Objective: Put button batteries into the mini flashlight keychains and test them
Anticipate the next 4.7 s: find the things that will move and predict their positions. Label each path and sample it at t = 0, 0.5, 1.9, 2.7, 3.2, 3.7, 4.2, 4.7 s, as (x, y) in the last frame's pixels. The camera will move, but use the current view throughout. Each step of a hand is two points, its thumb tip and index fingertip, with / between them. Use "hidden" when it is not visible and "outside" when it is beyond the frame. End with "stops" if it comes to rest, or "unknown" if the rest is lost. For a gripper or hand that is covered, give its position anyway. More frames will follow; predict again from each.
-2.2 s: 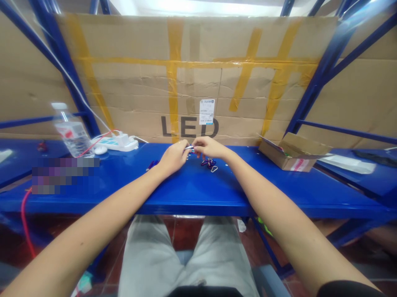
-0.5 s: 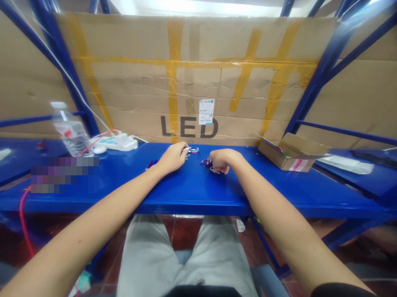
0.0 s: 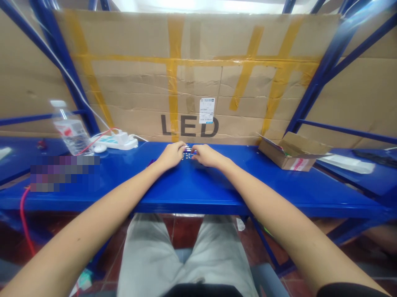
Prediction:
silver mini flashlight: (185, 148) (183, 150) (187, 148) (185, 157) (184, 156) (187, 154) (187, 153) (187, 150)
flashlight end cap with metal clip: (195, 153) (187, 156) (195, 150) (202, 165) hidden hidden hidden hidden
left hand: (185, 147)/(187, 149) (182, 150)/(182, 154) (186, 149)/(183, 147) (176, 130)/(191, 141) (171, 128)/(190, 141) (169, 126)/(188, 139) (167, 126)/(186, 137) (164, 125)/(182, 132)
right hand: (193, 158)/(193, 155) (190, 158)/(188, 161) (196, 148)/(192, 146) (187, 161)/(188, 156) (185, 159)/(186, 154) (186, 158)/(188, 154) (187, 156)/(189, 152) (188, 152)/(189, 151)

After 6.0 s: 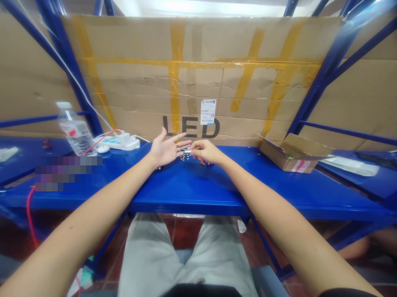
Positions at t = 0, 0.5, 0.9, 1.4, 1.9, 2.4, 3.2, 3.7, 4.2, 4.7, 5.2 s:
left hand: (168, 128)/(188, 133) (170, 129)/(189, 134) (169, 129)/(189, 135) (170, 128)/(190, 135) (169, 128)/(190, 136) (170, 128)/(190, 136) (188, 148)/(186, 150) (193, 148)/(187, 156) (193, 152)/(188, 157) (195, 150)/(191, 153) (194, 151)/(190, 153)
right hand: (191, 153)/(192, 154) (192, 151)/(192, 151) (191, 150)/(194, 150) (191, 150)/(193, 151) (190, 150)/(193, 152) (192, 149)/(193, 150) (195, 151)/(193, 151) (193, 152)/(190, 155) (196, 154)/(196, 160) (196, 150)/(193, 149) (199, 150)/(195, 153)

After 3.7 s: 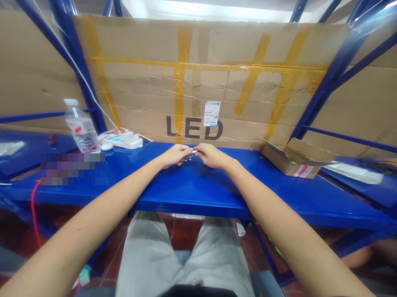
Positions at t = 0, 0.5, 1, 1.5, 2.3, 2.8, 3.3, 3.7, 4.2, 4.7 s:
left hand: (196, 149)/(190, 156) (196, 153)/(191, 158) (198, 151)/(193, 153) (197, 152)/(193, 154) (191, 149)/(192, 144) (181, 131)/(188, 142) (179, 129)/(191, 142) stops
right hand: (196, 153)/(193, 155) (198, 155)/(198, 161) (198, 151)/(196, 150) (202, 151)/(198, 154) (199, 153)/(198, 158) (194, 157)/(188, 158) (193, 157)/(184, 154) (192, 157)/(184, 152) (192, 158)/(183, 152) (193, 155)/(187, 153)

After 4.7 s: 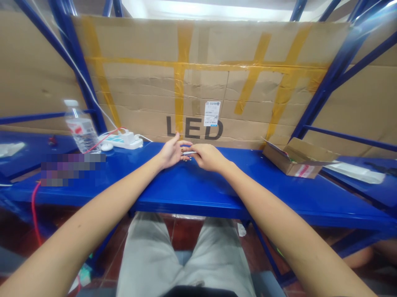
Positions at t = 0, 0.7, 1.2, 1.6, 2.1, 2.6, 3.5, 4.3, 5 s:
purple mini flashlight: hidden hidden hidden hidden (165, 160) (178, 152) (200, 148) (198, 152) (196, 154)
left hand: (179, 131)/(192, 144) (193, 148)/(191, 148) (186, 150)/(186, 150) (186, 154)/(184, 154) (168, 158)/(172, 154) (181, 162)/(184, 152) (191, 158)/(195, 157) (181, 158)/(192, 161) (180, 161)/(183, 161)
right hand: (193, 155)/(187, 153) (198, 150)/(195, 145) (200, 149)/(196, 150) (199, 152)/(196, 153) (215, 148)/(208, 146) (201, 152)/(198, 153) (203, 153)/(202, 153) (199, 157)/(200, 158) (196, 160)/(199, 158)

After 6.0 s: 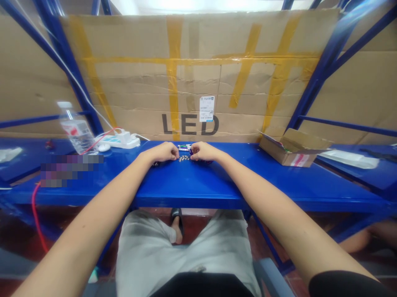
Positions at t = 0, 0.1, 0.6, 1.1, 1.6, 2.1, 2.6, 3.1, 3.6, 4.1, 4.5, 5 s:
purple mini flashlight: (191, 153) (191, 153) (191, 153) (194, 148) (195, 143) (194, 145) (192, 152) (193, 153) (193, 153) (193, 152) (194, 146) (194, 146)
left hand: (174, 158)/(177, 159) (174, 156)/(177, 156) (177, 155)/(178, 156) (191, 151)/(193, 151) (192, 148)/(194, 147) (178, 152)/(180, 153) (177, 157)/(178, 159) (177, 155)/(179, 156) (175, 155)/(178, 157) (181, 151)/(182, 153) (190, 148)/(194, 148) (182, 150)/(186, 152)
right hand: (193, 158)/(194, 156) (192, 159)/(194, 156) (193, 160)/(190, 157) (196, 153)/(192, 153) (199, 144)/(193, 144) (193, 147)/(191, 144) (194, 158)/(191, 156) (196, 158)/(191, 157) (196, 158)/(192, 157) (197, 156)/(192, 155) (196, 151)/(191, 149) (193, 151)/(193, 149)

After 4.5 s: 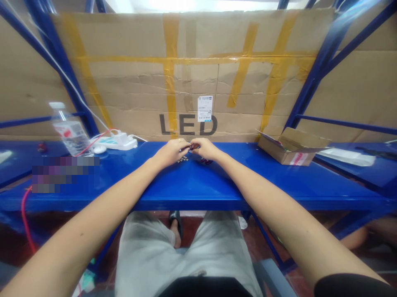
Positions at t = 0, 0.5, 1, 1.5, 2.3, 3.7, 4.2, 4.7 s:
purple mini flashlight: (193, 147) (193, 146) (192, 152) (192, 152) (191, 152) (185, 147) (181, 143) (179, 142)
left hand: (188, 148)/(192, 148) (181, 151)/(185, 152) (181, 155)/(184, 157) (177, 155)/(179, 155) (171, 158)/(173, 160) (188, 145)/(185, 145) (182, 140)/(184, 138) (180, 141)/(182, 139)
right hand: (194, 151)/(190, 150) (192, 152)/(192, 149) (193, 158)/(192, 154) (193, 157)/(192, 155) (192, 159)/(190, 155) (187, 150)/(186, 148) (200, 161)/(197, 161) (210, 153)/(207, 152)

